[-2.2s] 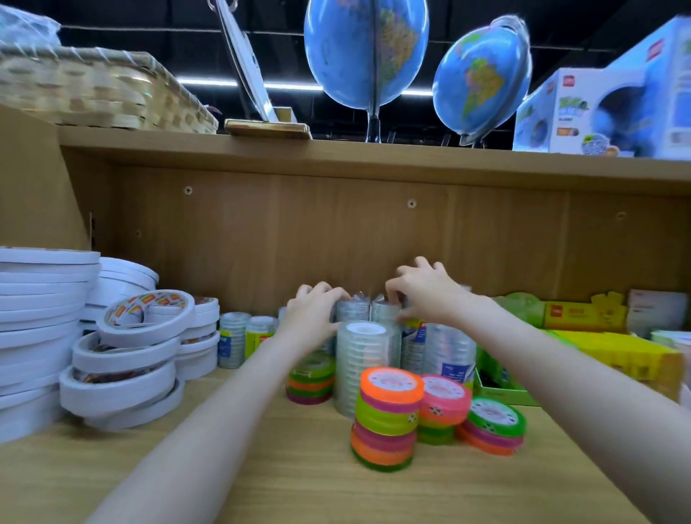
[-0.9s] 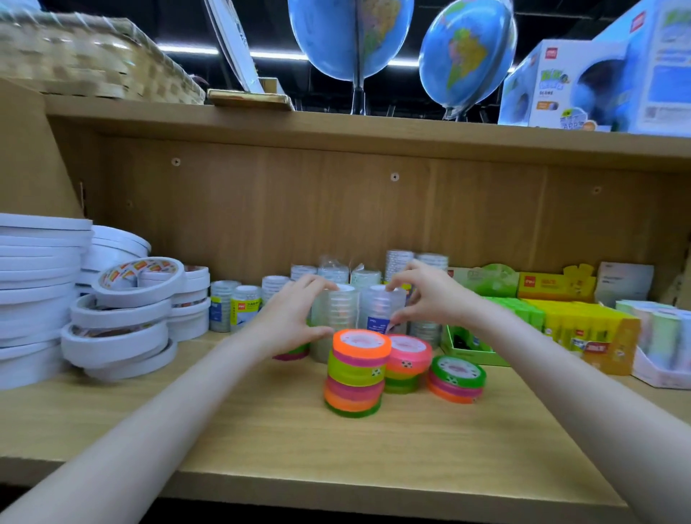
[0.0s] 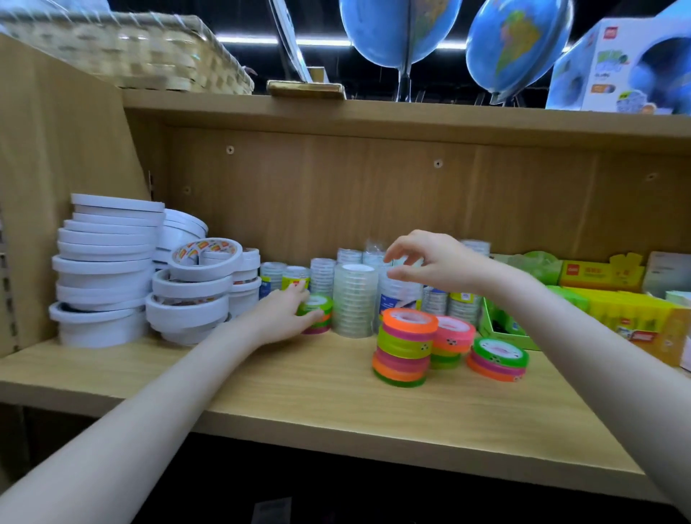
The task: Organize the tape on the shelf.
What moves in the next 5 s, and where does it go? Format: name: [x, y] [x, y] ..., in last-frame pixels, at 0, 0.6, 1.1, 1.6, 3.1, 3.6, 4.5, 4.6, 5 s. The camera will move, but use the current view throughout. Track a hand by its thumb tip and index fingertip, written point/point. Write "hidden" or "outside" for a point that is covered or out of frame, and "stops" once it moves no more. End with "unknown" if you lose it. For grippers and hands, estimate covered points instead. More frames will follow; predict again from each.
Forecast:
clear tape pack with blue and yellow label: [399, 294] [411, 286] stops
short orange, green and purple tape stack: [315, 322] [313, 326] [329, 350] [330, 326] [402, 304] [401, 301] [398, 303] stops
short neon tape stack with green top: [498, 359] [498, 359] [498, 359] [499, 354] [461, 323] [461, 323] [455, 320] stops
green tape roll: [315, 304] [312, 308] [329, 328] [325, 306] [403, 283] [467, 301] [453, 299] stops
left hand: [326, 309]/[314, 288] [322, 322]/[323, 301] [346, 357]/[346, 320] [349, 336]/[338, 298] [406, 307]/[391, 278] [416, 307]/[391, 278] [409, 362]/[384, 296] stops
right hand: [385, 270]/[383, 261] [454, 287]/[439, 291] [428, 356]/[432, 331] [489, 371]/[486, 333] [403, 288]/[403, 266] [467, 310]/[462, 287] [452, 342]/[457, 289] [448, 351]/[454, 287] [442, 361]/[453, 283]

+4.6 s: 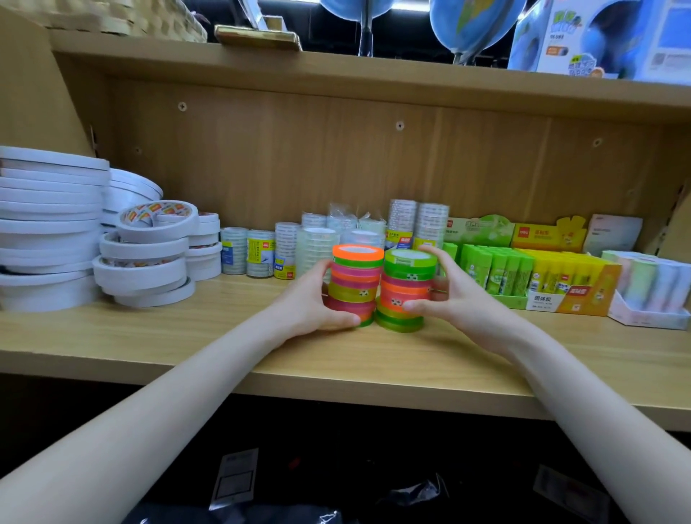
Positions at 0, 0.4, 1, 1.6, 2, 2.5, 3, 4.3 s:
left hand: [364, 318]/[343, 258] [365, 318]/[347, 258] [362, 318]/[347, 260] [357, 319]/[345, 261] [361, 315]/[344, 267] [362, 315]/[353, 269] [364, 310]/[347, 267] [368, 280]/[346, 243]
right hand: [401, 306]/[409, 247] [395, 315]/[408, 243] [399, 330]/[417, 252] [407, 326]/[418, 256] [408, 326]/[416, 261] [411, 316]/[418, 258] [397, 311]/[414, 260] [412, 268]/[426, 242]

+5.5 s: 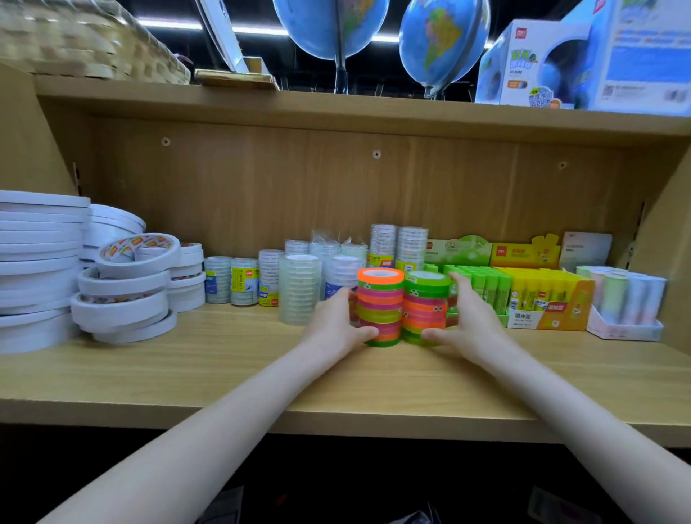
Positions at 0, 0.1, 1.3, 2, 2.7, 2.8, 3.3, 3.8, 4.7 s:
stack of clear greenish tape rolls: [299, 288] [299, 288] [299, 288] [299, 288] [299, 288] [299, 288] [299, 288] [271, 278] [255, 288]
short orange, green and purple tape stack: [380, 285] [383, 283] [379, 273] [373, 274] [378, 276] [378, 275] [371, 271] stops
tall neon tape stack with orange top: [379, 321] [382, 317] [375, 304] [372, 304] [372, 305] [373, 304] [363, 302] stops
neon tape stack with pink top: [424, 323] [426, 319] [412, 308] [412, 309] [410, 308] [411, 308] [406, 303] stops
short neon tape stack with green top: [426, 296] [428, 293] [414, 283] [414, 283] [412, 283] [413, 283] [404, 282] stops
green tape roll: [428, 280] [429, 277] [415, 268] [414, 269] [412, 270] [412, 269] [404, 269] stops
left hand: [379, 327]/[359, 294] [386, 323]/[360, 297] [374, 266]/[376, 255] [372, 280]/[375, 267] [375, 288]/[392, 253] [375, 287]/[392, 252] [316, 268]/[319, 229] [290, 291]/[281, 239] [252, 307]/[252, 283]
right hand: [415, 334]/[445, 267] [421, 332]/[446, 266] [416, 275]/[420, 265] [417, 288]/[418, 265] [415, 308]/[398, 260] [418, 306]/[398, 260] [381, 277]/[380, 249] [333, 304]/[329, 249] [256, 270]/[264, 265]

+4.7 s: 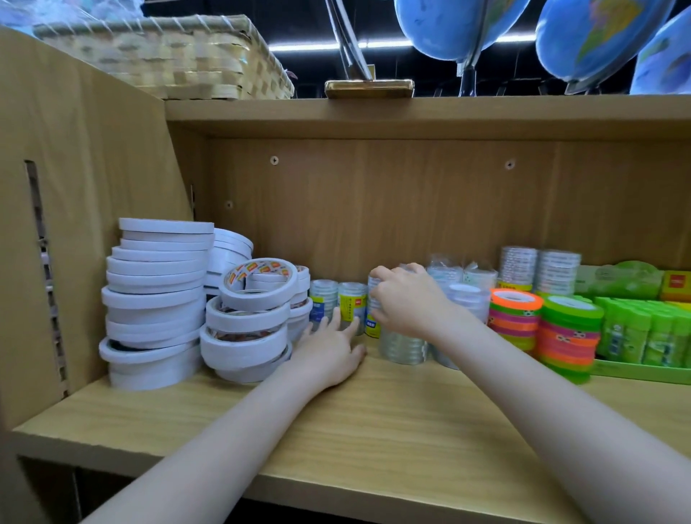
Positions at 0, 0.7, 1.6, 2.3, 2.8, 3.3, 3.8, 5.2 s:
pair of white tape rolls: [254, 297] [254, 297] [254, 297] [233, 304] [326, 403] [293, 428] stops
thin white tape roll: hidden hidden hidden [215, 334] [215, 334] [230, 324] [314, 350] [402, 418]
wide white tape roll: [244, 348] [244, 348] [244, 348] [244, 348] [242, 346] [245, 347] [249, 337] [245, 320]
left hand: [365, 341]/[358, 311] [412, 341]/[379, 293] [236, 343]/[247, 312] [217, 346]/[193, 309] [224, 353]/[223, 331] [230, 350]/[205, 309] [238, 356]/[236, 334] [245, 338]/[246, 336]
right hand: [370, 300]/[374, 292] [467, 343]/[466, 275] [340, 301]/[317, 264] [273, 312]/[279, 301] [376, 417]/[366, 396] [261, 336]/[247, 323] [356, 349]/[355, 351] [430, 443]/[439, 445]

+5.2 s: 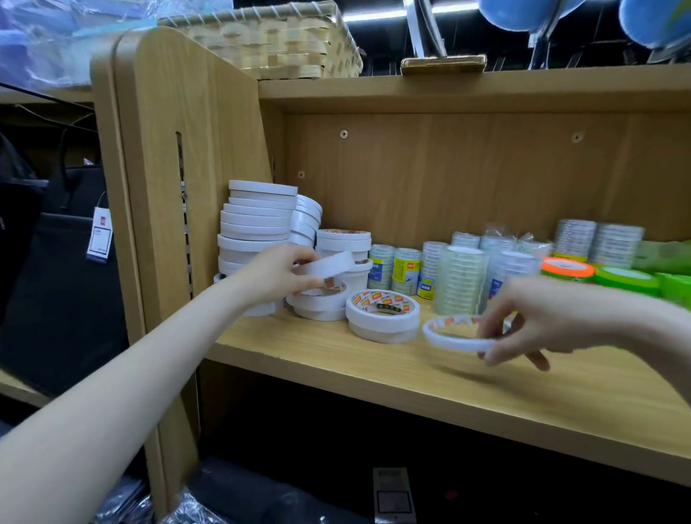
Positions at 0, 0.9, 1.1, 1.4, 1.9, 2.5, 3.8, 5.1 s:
pair of white tape rolls: [382, 316] [382, 316] [382, 316] [382, 316] [382, 316] [382, 316] [376, 300] [381, 307]
thin white tape roll: [462, 333] [455, 358] stops
wide white tape roll: [324, 267] [315, 267] [309, 253] [331, 245] [326, 290] [316, 292] [316, 296] [281, 283]
white tape roll: [317, 294] [324, 282] [321, 271] [348, 277] [433, 283] [452, 339] [444, 343] [444, 343]
white tape roll: [321, 310] [321, 310] [321, 310] [321, 310] [321, 310] [321, 310] [321, 310] [380, 253]
left hand: [324, 281]/[326, 279] [308, 293]/[305, 289] [303, 287]/[300, 285] [319, 278]/[317, 276] [317, 304]/[330, 281] [308, 296]/[324, 294] [308, 293]/[317, 297] [256, 299]/[264, 291]
right hand: [480, 367]/[487, 368] [365, 287]/[359, 271] [348, 274]/[342, 256] [366, 292]/[371, 287] [449, 301]/[464, 292] [456, 373]/[457, 355] [381, 307]/[383, 309] [393, 262]/[387, 258]

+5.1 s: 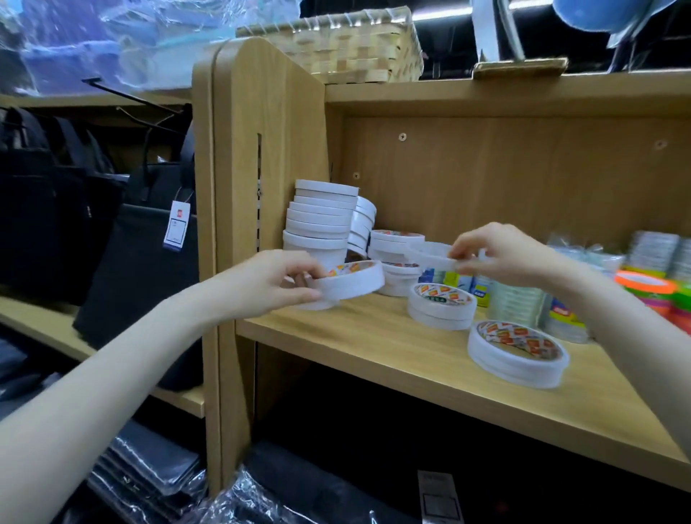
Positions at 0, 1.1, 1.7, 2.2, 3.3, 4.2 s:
wide white tape roll: [345, 281] [372, 314] stops
white tape roll: [441, 257] [444, 298] stops
white tape roll: [396, 239] [453, 273] [457, 285] stops
thin white tape roll: [395, 248] [451, 288] [515, 338] [517, 344] stops
white tape roll: [393, 258] [393, 258] [393, 258] [393, 254] [451, 270] [451, 270]
thin white tape roll: hidden [397, 268] [397, 268] [397, 268] [391, 266] [519, 266]
left hand: [325, 295]/[333, 288] [339, 279]/[346, 276] [336, 281]/[342, 279] [340, 281]/[344, 283] [333, 283]/[341, 289] [333, 287]/[340, 292]
right hand: [453, 267]/[447, 263] [468, 295]/[475, 286] [525, 379]/[538, 364] [401, 253]/[391, 242] [400, 270]/[396, 266] [534, 297]/[532, 283]

